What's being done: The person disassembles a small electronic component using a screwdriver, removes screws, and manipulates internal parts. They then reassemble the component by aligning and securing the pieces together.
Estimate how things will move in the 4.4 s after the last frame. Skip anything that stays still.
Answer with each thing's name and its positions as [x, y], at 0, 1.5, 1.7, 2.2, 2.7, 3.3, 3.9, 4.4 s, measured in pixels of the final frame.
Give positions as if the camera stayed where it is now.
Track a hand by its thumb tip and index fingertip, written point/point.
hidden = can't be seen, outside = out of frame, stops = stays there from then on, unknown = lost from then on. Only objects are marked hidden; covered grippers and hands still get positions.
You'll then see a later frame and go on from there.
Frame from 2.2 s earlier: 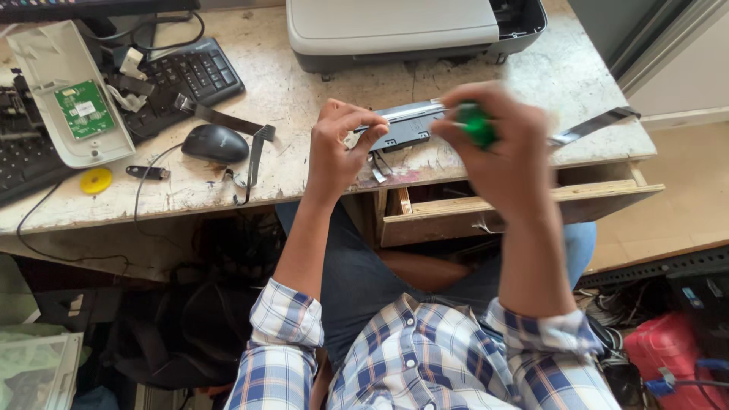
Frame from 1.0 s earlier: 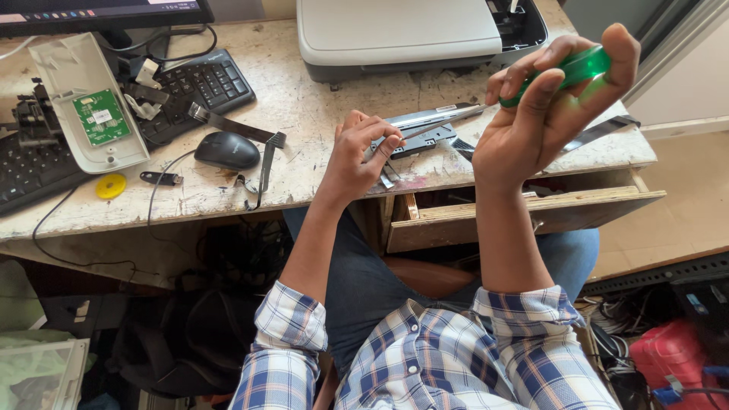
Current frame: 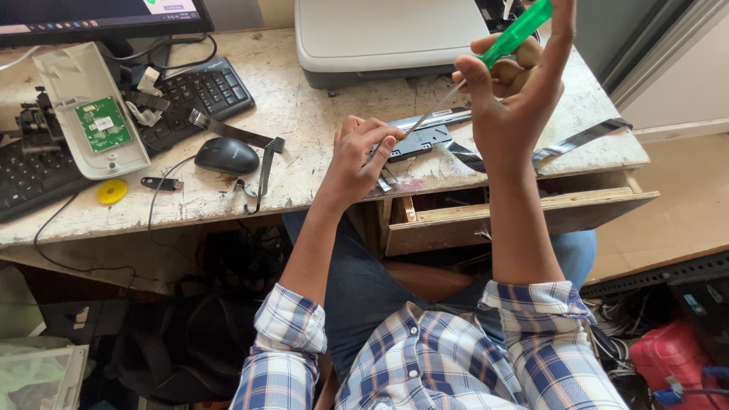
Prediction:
green-handled screwdriver: [494, 54] [431, 53] [425, 56] [418, 66] [411, 66] [404, 70] [405, 70] [409, 72]
left hand: [394, 140]/[403, 140] [395, 169]/[391, 151] [395, 169]/[390, 152] [396, 169]/[390, 153] [395, 170]/[390, 152] [395, 171]/[388, 142] stops
right hand: [461, 68]/[558, 7] [396, 67]/outside [407, 55]/outside [407, 47]/[420, 1] [402, 61]/[404, 0] [399, 58]/[394, 7] [398, 53]/[393, 8] [401, 48]/[400, 20]

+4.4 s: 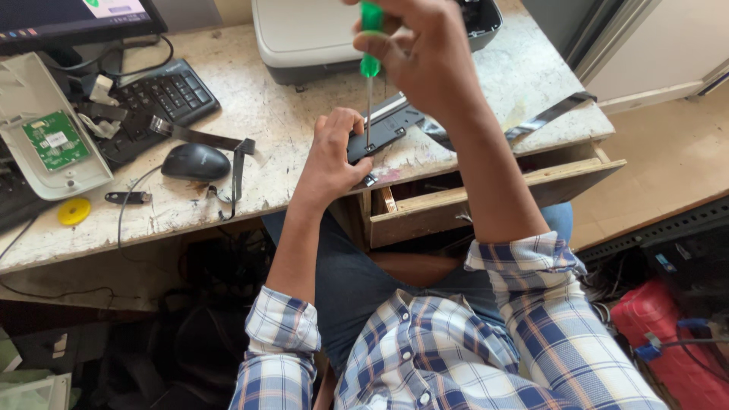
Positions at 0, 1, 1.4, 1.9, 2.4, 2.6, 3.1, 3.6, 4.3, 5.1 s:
green-handled screwdriver: [370, 61] [381, 58] [372, 80] [372, 81] [393, 76] [553, 46] [507, 94] [485, 105] stops
black scanner head assembly with ribbon cable: [385, 126] [389, 123] [386, 128] [385, 132] [390, 119] [383, 123] [388, 128] [359, 115] [336, 94] [331, 95]
left hand: [367, 163]/[358, 133] [387, 167]/[355, 116] [386, 168]/[358, 115] [387, 163]/[361, 111] [385, 164]/[354, 107] [384, 162]/[353, 104] [387, 166]/[355, 104] [359, 131]/[325, 100] [321, 122]/[293, 101] [347, 142]/[302, 119]
right hand: [359, 37]/[355, 7] [391, 41]/outside [360, 67]/[357, 28] [371, 57]/[349, 19] [395, 48]/[403, 18] [581, 27]/[604, 11] [513, 105]/[523, 93] [481, 122]/[495, 113] [534, 149]/[527, 121] [420, 122]/[421, 97]

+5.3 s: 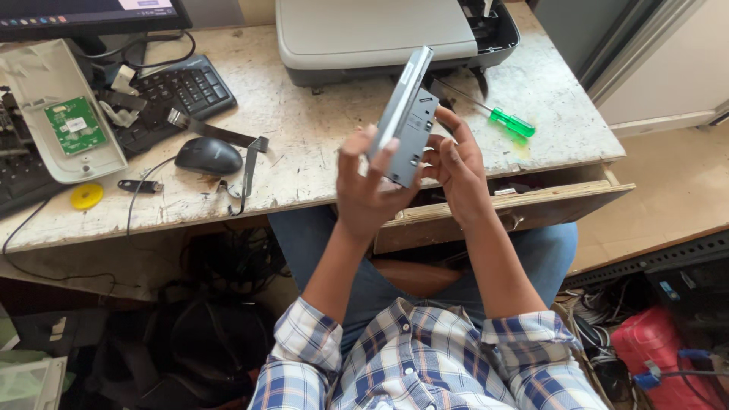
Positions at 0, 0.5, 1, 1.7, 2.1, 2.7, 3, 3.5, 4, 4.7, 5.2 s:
black scanner head assembly with ribbon cable: [407, 118] [448, 133] [432, 156] [413, 156] [416, 158] [420, 160] [418, 160] [420, 162] [419, 163] stops
left hand: [415, 169]/[389, 143] [460, 208]/[472, 148] [428, 191]/[445, 124] [422, 186]/[420, 128] [421, 187]/[427, 133] [423, 188]/[429, 134] [420, 188]/[428, 134] [420, 189]/[427, 136] [423, 195]/[429, 136] [424, 196]/[433, 142] [424, 197]/[428, 133]
right hand: [450, 139]/[436, 111] [480, 142]/[455, 137] [475, 131]/[424, 154] [448, 189]/[454, 176] [455, 179]/[458, 171] [457, 177]/[462, 166] [456, 174]/[460, 163] [454, 180]/[461, 168] [446, 197]/[462, 164] [439, 200]/[451, 170] [449, 196]/[455, 178]

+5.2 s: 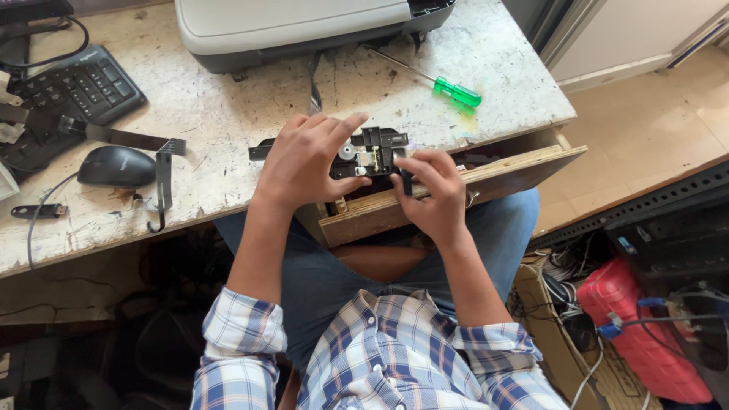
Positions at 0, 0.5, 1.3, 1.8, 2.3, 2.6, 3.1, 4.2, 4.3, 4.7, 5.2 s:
left hand: [368, 181]/[364, 110] [373, 183]/[379, 133] [368, 178]/[387, 150] [367, 176]/[387, 156] [367, 179]/[383, 139] [367, 180]/[378, 137] [362, 180]/[381, 144] [363, 178]/[377, 141] [364, 176]/[378, 141] [361, 172]/[388, 158] [359, 180]/[391, 158]
right hand: [395, 178]/[397, 160] [400, 176]/[402, 170] [407, 163]/[413, 160] [400, 173]/[408, 168] [395, 172]/[395, 151] [397, 175]/[394, 147] [401, 162]/[398, 148] [402, 165]/[406, 150] [401, 164]/[402, 152] [402, 164]/[404, 155] [400, 167]/[404, 161]

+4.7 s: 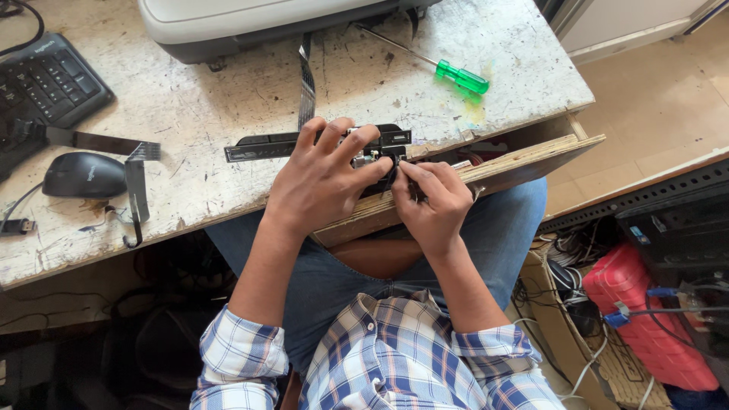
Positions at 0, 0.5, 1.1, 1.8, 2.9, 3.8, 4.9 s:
left hand: [357, 177]/[386, 163] [355, 185]/[389, 162] [363, 177]/[385, 161] [363, 178]/[389, 159] [376, 176]/[394, 154] [373, 179]/[395, 157] [365, 185]/[383, 148]
right hand: [402, 170]/[404, 161] [399, 172]/[405, 167] [400, 178]/[403, 169] [399, 175]/[402, 160] [402, 179]/[402, 160] [403, 179]/[404, 162] [413, 166]/[443, 139]

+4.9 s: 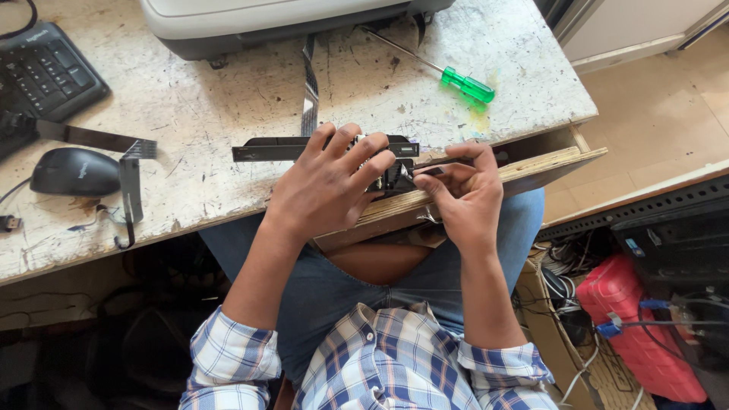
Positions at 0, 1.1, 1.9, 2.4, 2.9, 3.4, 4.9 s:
left hand: [368, 193]/[389, 157] [366, 186]/[384, 149] [377, 193]/[403, 152] [382, 195]/[402, 150] [384, 193]/[395, 142] [381, 189]/[389, 131] [377, 175]/[395, 142]
right hand: [418, 176]/[449, 149] [420, 164]/[457, 154] [418, 159]/[421, 150] [415, 157]/[417, 146] [413, 158]/[417, 148] [414, 160]/[417, 155] [418, 156]/[417, 153]

